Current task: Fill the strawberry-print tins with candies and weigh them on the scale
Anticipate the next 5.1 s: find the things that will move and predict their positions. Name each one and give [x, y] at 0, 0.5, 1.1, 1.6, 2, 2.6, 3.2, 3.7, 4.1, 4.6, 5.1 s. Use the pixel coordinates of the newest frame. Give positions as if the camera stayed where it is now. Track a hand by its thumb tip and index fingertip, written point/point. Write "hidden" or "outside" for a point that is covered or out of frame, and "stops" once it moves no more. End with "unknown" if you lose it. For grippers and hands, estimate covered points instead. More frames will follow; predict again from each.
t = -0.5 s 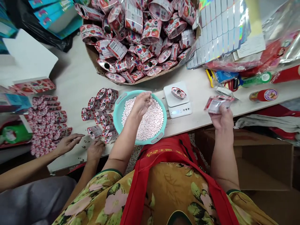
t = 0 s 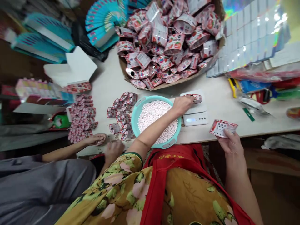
strawberry-print tin: [195, 98] [129, 99] [129, 104] hidden hidden hidden hidden hidden hidden hidden hidden
strawberry-print tin: [223, 129] [207, 121] [185, 127] [167, 126] [160, 126] [164, 124] [168, 120] [173, 119] [176, 116] [194, 103] [194, 102]
left hand: [189, 100]/[189, 102] [130, 103]/[130, 105] [169, 111]/[167, 110] [152, 111]/[153, 116] [146, 113]/[148, 117] [155, 106]/[155, 114] [163, 101]/[161, 107] [169, 101]/[167, 107] [163, 95]/[161, 103] [171, 75]/[171, 77] [167, 71]/[164, 72]
right hand: [222, 128]/[224, 124] [206, 120]/[207, 114] [180, 129]/[185, 122] [161, 129]/[164, 122] [156, 129]/[156, 124] [161, 126]/[161, 120] [164, 123]/[165, 117] [168, 123]/[168, 116] [170, 120]/[172, 112] [190, 103]/[196, 97] [212, 101]/[215, 98]

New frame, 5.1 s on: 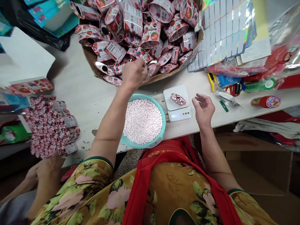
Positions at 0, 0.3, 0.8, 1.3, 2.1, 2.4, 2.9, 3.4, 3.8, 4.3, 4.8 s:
strawberry-print tin: [151, 69] [161, 118] [160, 129] [150, 125] [143, 120] [145, 120] [148, 118] [148, 117] [152, 123] [168, 121] [203, 120]
left hand: [147, 66]/[144, 67] [160, 133]/[159, 133] [146, 112]/[143, 111] [124, 116]/[126, 118] [124, 108]/[125, 112] [128, 106]/[128, 110] [130, 102]/[131, 107] [131, 103]/[133, 109] [128, 105]/[131, 112] [162, 114]/[158, 114] [181, 101]/[179, 100]
right hand: [194, 99]/[197, 95] [162, 115]/[159, 112] [152, 135]/[155, 125] [139, 131]/[140, 124] [136, 126]/[136, 119] [137, 126]/[138, 120] [141, 123]/[140, 117] [139, 123]/[140, 115] [143, 132]/[145, 121] [164, 126]/[167, 117] [201, 122]/[207, 117]

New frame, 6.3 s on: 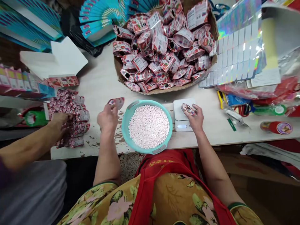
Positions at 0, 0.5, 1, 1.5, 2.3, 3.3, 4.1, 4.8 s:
strawberry-print tin: [116, 103] [113, 112] stops
strawberry-print tin: [166, 86] [166, 86] [164, 86] [153, 90] [153, 128] [152, 126] [172, 137] [206, 139]
left hand: [116, 107]/[113, 107] [125, 112]/[127, 114] [158, 119]/[154, 117] [145, 112]/[148, 116] [138, 114]/[143, 118] [141, 111]/[143, 116] [151, 124]/[150, 125] [187, 110]/[189, 109]
right hand: [186, 111]/[192, 105] [159, 88]/[164, 83] [161, 85]/[164, 84] [152, 93]/[152, 85] [148, 131]/[149, 126] [145, 129]/[148, 124] [166, 140]/[170, 132] [200, 138]/[204, 134]

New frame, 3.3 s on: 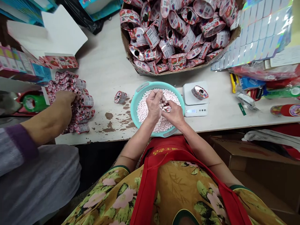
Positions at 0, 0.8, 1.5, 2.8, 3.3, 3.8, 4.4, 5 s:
strawberry-print tin: [200, 92] [200, 92] [200, 92] [124, 79] [127, 85] stops
strawberry-print tin: [166, 108] [188, 118] [220, 120] [200, 93] stops
strawberry-print tin: [178, 62] [178, 62] [178, 62] [176, 61] [180, 83] [185, 107] [166, 112] [167, 109]
left hand: [161, 87]/[160, 95] [163, 108]/[161, 109] [201, 92]/[203, 91] [127, 79]/[123, 83] [150, 92]/[148, 95] [163, 103]/[161, 104] [155, 94]/[155, 100] [159, 88]/[159, 96]
right hand: [161, 110]/[162, 105] [183, 121]/[186, 113] [217, 119]/[220, 115] [172, 54]/[175, 53] unknown

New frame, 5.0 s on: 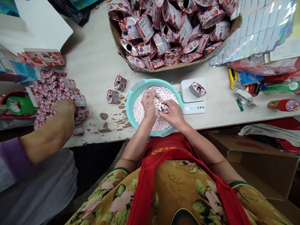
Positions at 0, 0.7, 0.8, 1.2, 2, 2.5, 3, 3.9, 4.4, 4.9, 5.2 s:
strawberry-print tin: [197, 89] [197, 89] [197, 89] [197, 89] [197, 89] [197, 89] [195, 87] [118, 109] stops
strawberry-print tin: [164, 108] [166, 107] [166, 106] [166, 108] [214, 118] [222, 117] [216, 111] [198, 90] stops
strawberry-print tin: [211, 15] [211, 15] [211, 15] [211, 15] [211, 15] [211, 15] [211, 15] [211, 15] [211, 15] [208, 17] [201, 74]
left hand: [155, 87]/[155, 95] [157, 83]/[159, 94] [160, 82]/[160, 93] [158, 80]/[157, 90] [204, 91]/[202, 89] [201, 78]/[195, 83] [193, 89]/[193, 89] [135, 100]/[136, 101] [166, 97]/[161, 97] unknown
right hand: [161, 112]/[161, 106] [162, 110]/[162, 104] [162, 110]/[162, 103] [162, 110]/[161, 103] [213, 119]/[217, 112] [220, 116]/[225, 110] [214, 111]/[220, 105] [187, 96]/[186, 98] [191, 55]/[192, 50] [211, 25]/[219, 13] [199, 80]/[207, 70]

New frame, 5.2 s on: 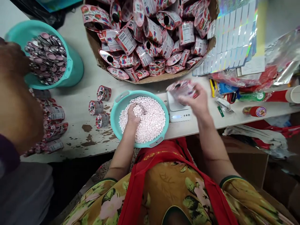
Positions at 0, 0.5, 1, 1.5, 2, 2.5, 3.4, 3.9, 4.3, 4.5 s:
strawberry-print tin: [182, 89] [155, 120] [148, 119] [147, 118] [150, 118] [151, 117] [204, 126] [207, 124] [205, 125] [203, 123]
left hand: [136, 102]/[138, 106] [130, 103]/[134, 109] [133, 105]/[134, 111] [134, 102]/[137, 109] [136, 100]/[141, 109] [135, 97]/[141, 109] [189, 101]/[185, 101] [189, 86]/[180, 95] [188, 96]/[182, 101] [183, 103]/[183, 104]
right hand: [179, 96]/[187, 86] [151, 126]/[151, 117] [145, 124]/[143, 116] [144, 122]/[145, 115] [146, 122]/[146, 115] [147, 122]/[146, 115] [201, 127]/[204, 121] [204, 124]/[207, 119] [203, 126]/[207, 121] [201, 124]/[205, 119]

